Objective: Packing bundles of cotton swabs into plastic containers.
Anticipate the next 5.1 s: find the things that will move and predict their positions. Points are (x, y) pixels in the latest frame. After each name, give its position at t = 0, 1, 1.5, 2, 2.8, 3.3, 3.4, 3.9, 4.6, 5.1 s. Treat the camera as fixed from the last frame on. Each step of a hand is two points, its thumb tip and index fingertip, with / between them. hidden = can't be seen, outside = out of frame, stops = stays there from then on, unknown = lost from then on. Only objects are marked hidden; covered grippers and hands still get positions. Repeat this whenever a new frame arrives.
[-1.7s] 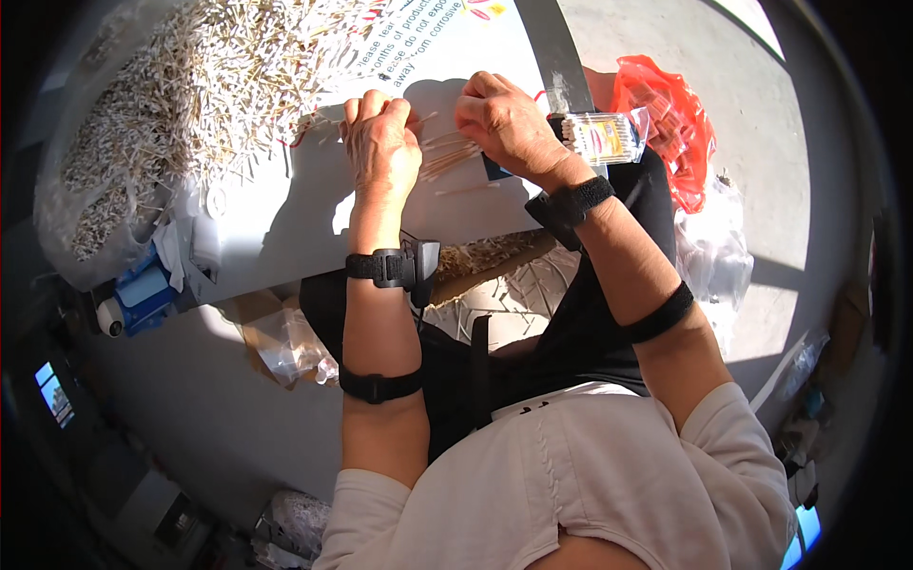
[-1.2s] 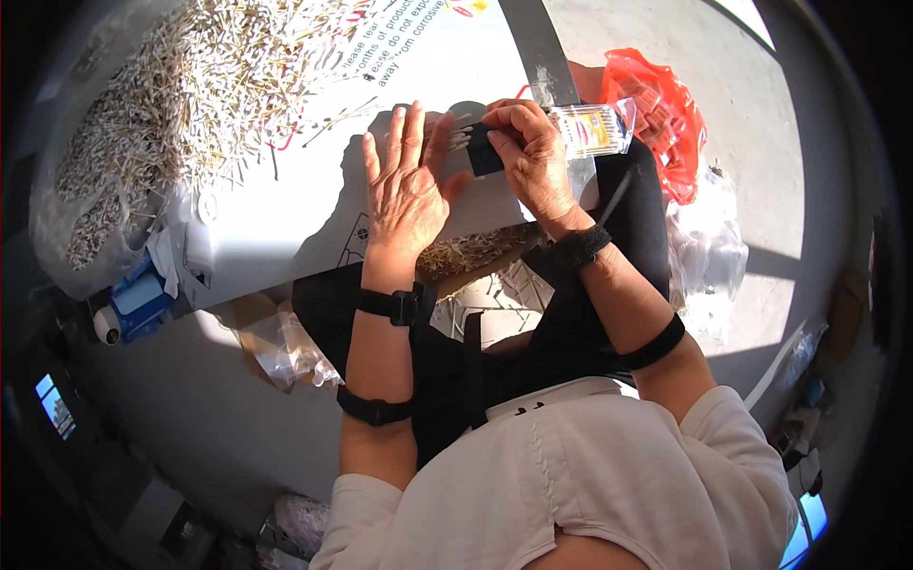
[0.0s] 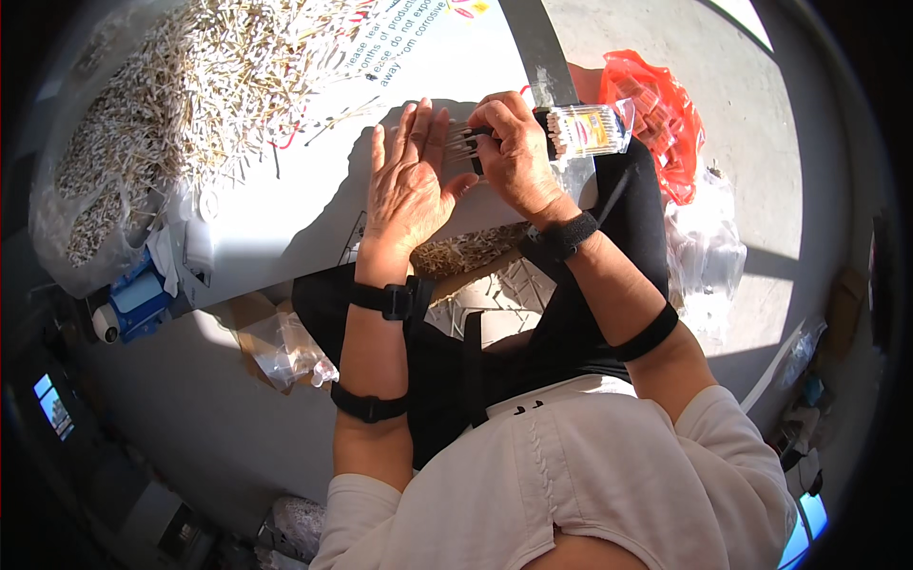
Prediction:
left hand: (465, 169)/(435, 108) (436, 153)/(386, 113) (442, 141)/(405, 95) (404, 128)/(385, 100) (425, 106)/(427, 103) (397, 107)/(384, 83) (406, 109)/(389, 83) (404, 115)/(414, 108) (404, 128)/(398, 104) (402, 151)/(398, 135)
right hand: (482, 138)/(472, 124) (491, 103)/(481, 76) (497, 109)/(486, 83) (500, 116)/(485, 90) (508, 112)/(495, 92) (503, 106)/(490, 82) (493, 96)/(480, 75) (487, 91)/(476, 75) (486, 105)/(479, 91) (457, 114)/(463, 114)

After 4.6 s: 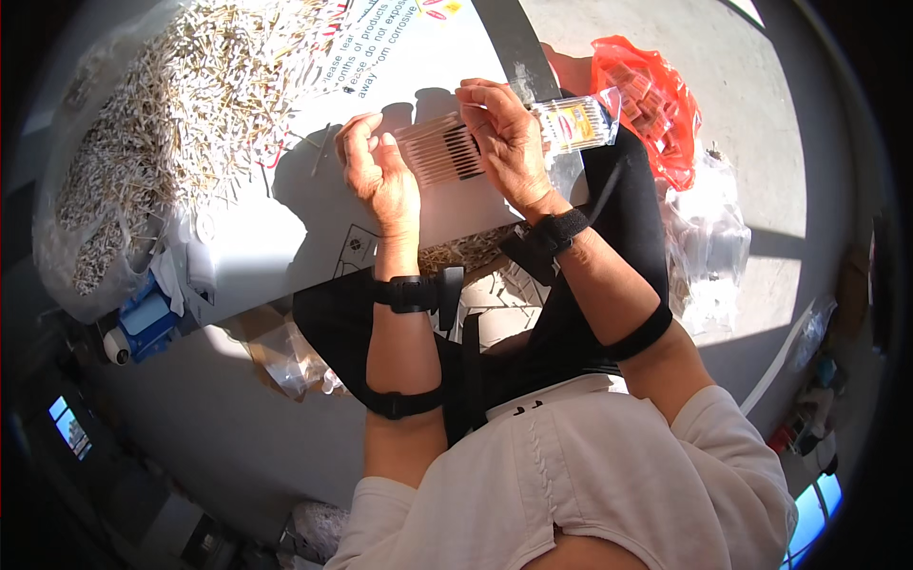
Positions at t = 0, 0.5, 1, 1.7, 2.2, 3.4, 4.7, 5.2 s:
left hand: (386, 137)/(378, 114) (387, 160)/(382, 145) (324, 159)/(320, 151) (400, 123)/(383, 95) (385, 131)/(377, 103) (450, 198)/(394, 149) (489, 183)/(436, 120) (490, 182)/(433, 121)
right hand: (466, 106)/(458, 93) (439, 118)/(445, 117) (469, 156)/(462, 143) (458, 112)/(449, 84) (460, 123)/(451, 95) (508, 187)/(503, 181) (484, 161)/(479, 156) (484, 152)/(476, 140)

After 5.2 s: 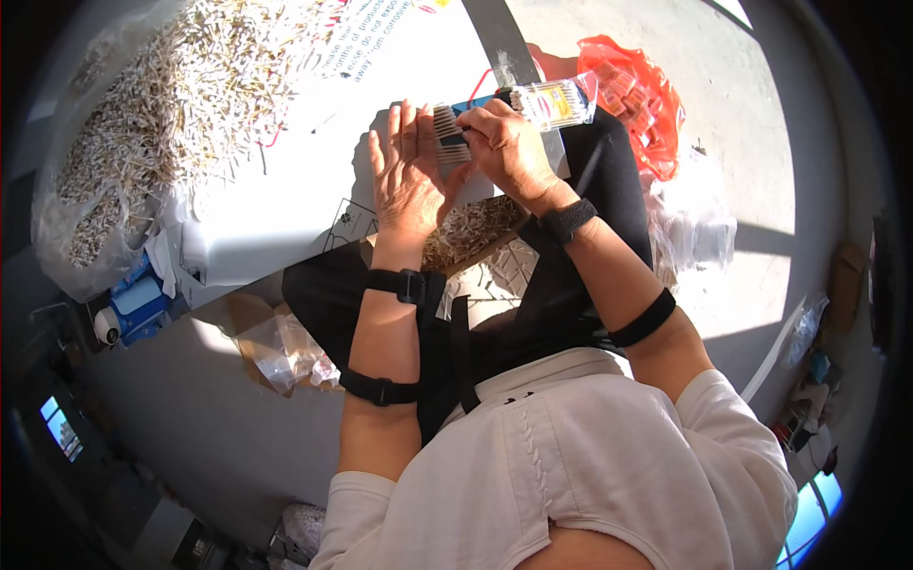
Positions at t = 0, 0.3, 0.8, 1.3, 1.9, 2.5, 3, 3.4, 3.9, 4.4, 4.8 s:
right hand: (471, 133)/(464, 123) (468, 133)/(463, 125) (462, 128)/(459, 118) (461, 115)/(456, 107) (431, 72)/(431, 67) (461, 165)/(448, 118) (479, 149)/(457, 122) (475, 152)/(465, 142) (472, 134)/(468, 133) (463, 151)/(448, 111) (487, 129)/(476, 89)

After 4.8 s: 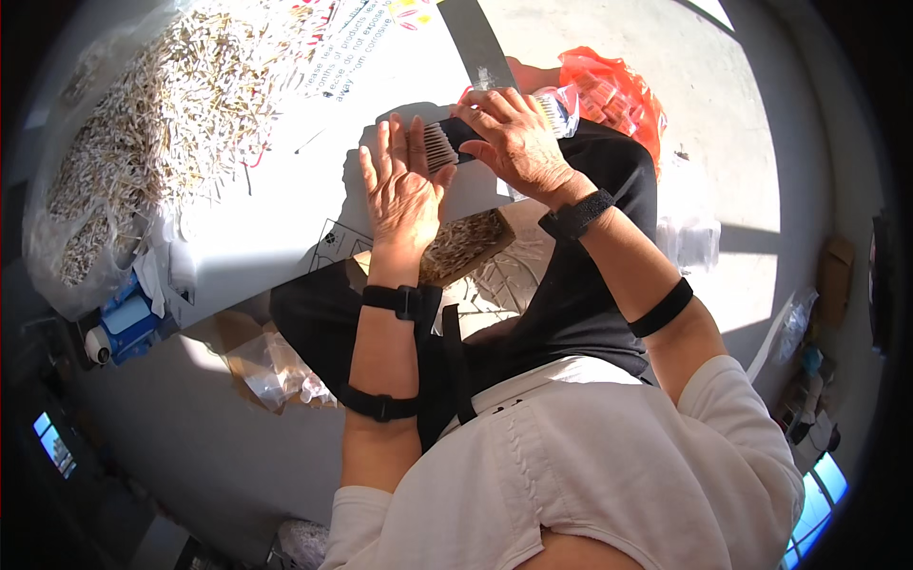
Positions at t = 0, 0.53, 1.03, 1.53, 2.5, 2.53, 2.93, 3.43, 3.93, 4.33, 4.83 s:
row of wooden cotton swabs: (425, 148) (477, 130) (490, 129) (488, 127) (492, 124) (490, 125) (496, 127) (501, 130) hidden hidden hidden
clear plastic swab pack with yellow label: (544, 114) (546, 116) (539, 121) (528, 121) (548, 112) (550, 111) (552, 112) (538, 116) (568, 108) (567, 112) (558, 111)
left hand: (451, 163)/(416, 116) (496, 151)/(461, 98) (512, 143)/(477, 95) (452, 102)/(441, 76) (474, 111)/(445, 85) (472, 110)/(444, 84) (467, 110)/(450, 82) (476, 114)/(451, 82) (504, 102)/(482, 74) (488, 117)/(470, 94) (470, 122)/(476, 117)
right hand: (470, 145)/(458, 105) (507, 134)/(507, 90) (512, 131)/(510, 90) (534, 103)/(530, 86) (529, 111)/(533, 91) (529, 112)/(532, 91) (532, 110)/(536, 93) (542, 112)/(537, 97) (533, 113)/(534, 95) (544, 105)/(539, 90) (538, 103)/(535, 89)

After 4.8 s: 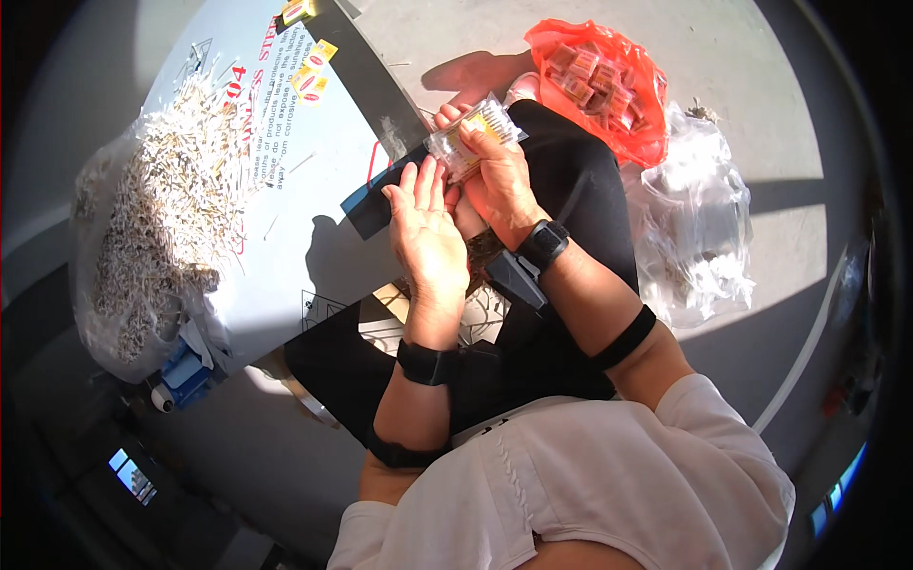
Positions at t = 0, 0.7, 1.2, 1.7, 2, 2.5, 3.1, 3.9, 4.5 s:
clear plastic swab pack with yellow label: (472, 138) (481, 138) (478, 136) (478, 135) (481, 136) (479, 135) (522, 111) (403, 236) (380, 236)
left hand: (377, 188)/(408, 161) (376, 154)/(408, 144) (403, 190)/(428, 170) (410, 194)/(426, 176) (401, 178)/(409, 162) (386, 171)/(409, 151) (414, 164)/(410, 151) (384, 263)/(384, 262) (372, 257)/(374, 251)
right hand: (464, 127)/(466, 108) (465, 126)/(461, 109) (463, 129)/(460, 110) (463, 128)/(461, 110) (469, 127)/(458, 110) (461, 132)/(452, 112) (522, 89)/(509, 82) (423, 198)/(412, 221) (406, 234)/(393, 227)

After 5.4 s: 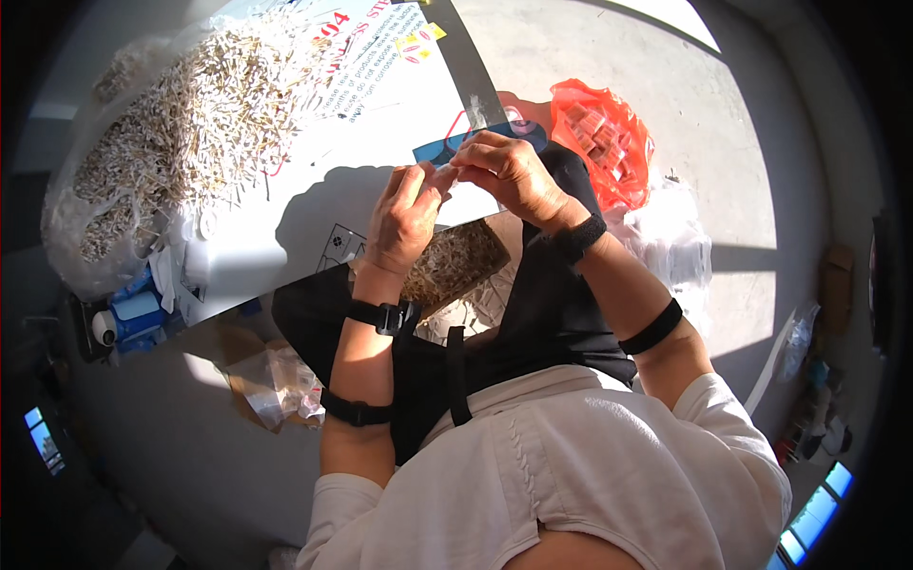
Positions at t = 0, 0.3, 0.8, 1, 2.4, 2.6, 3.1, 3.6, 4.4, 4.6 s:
left hand: (439, 192)/(439, 189) (429, 194)/(436, 176) (419, 197)/(424, 185) (422, 197)/(428, 178) (432, 202)/(439, 182) (425, 199)/(437, 184) (428, 192)/(433, 190) (424, 190)/(430, 186) (422, 190)/(428, 168) (416, 187)/(418, 174)
right hand: (462, 177)/(456, 162) (466, 183)/(455, 165) (468, 183)/(465, 175) (465, 182)/(466, 177) (469, 182)/(471, 177) (466, 190)/(459, 186) (464, 190)/(449, 169) (450, 187)/(445, 170) (453, 190)/(452, 177) (451, 194)/(448, 181)

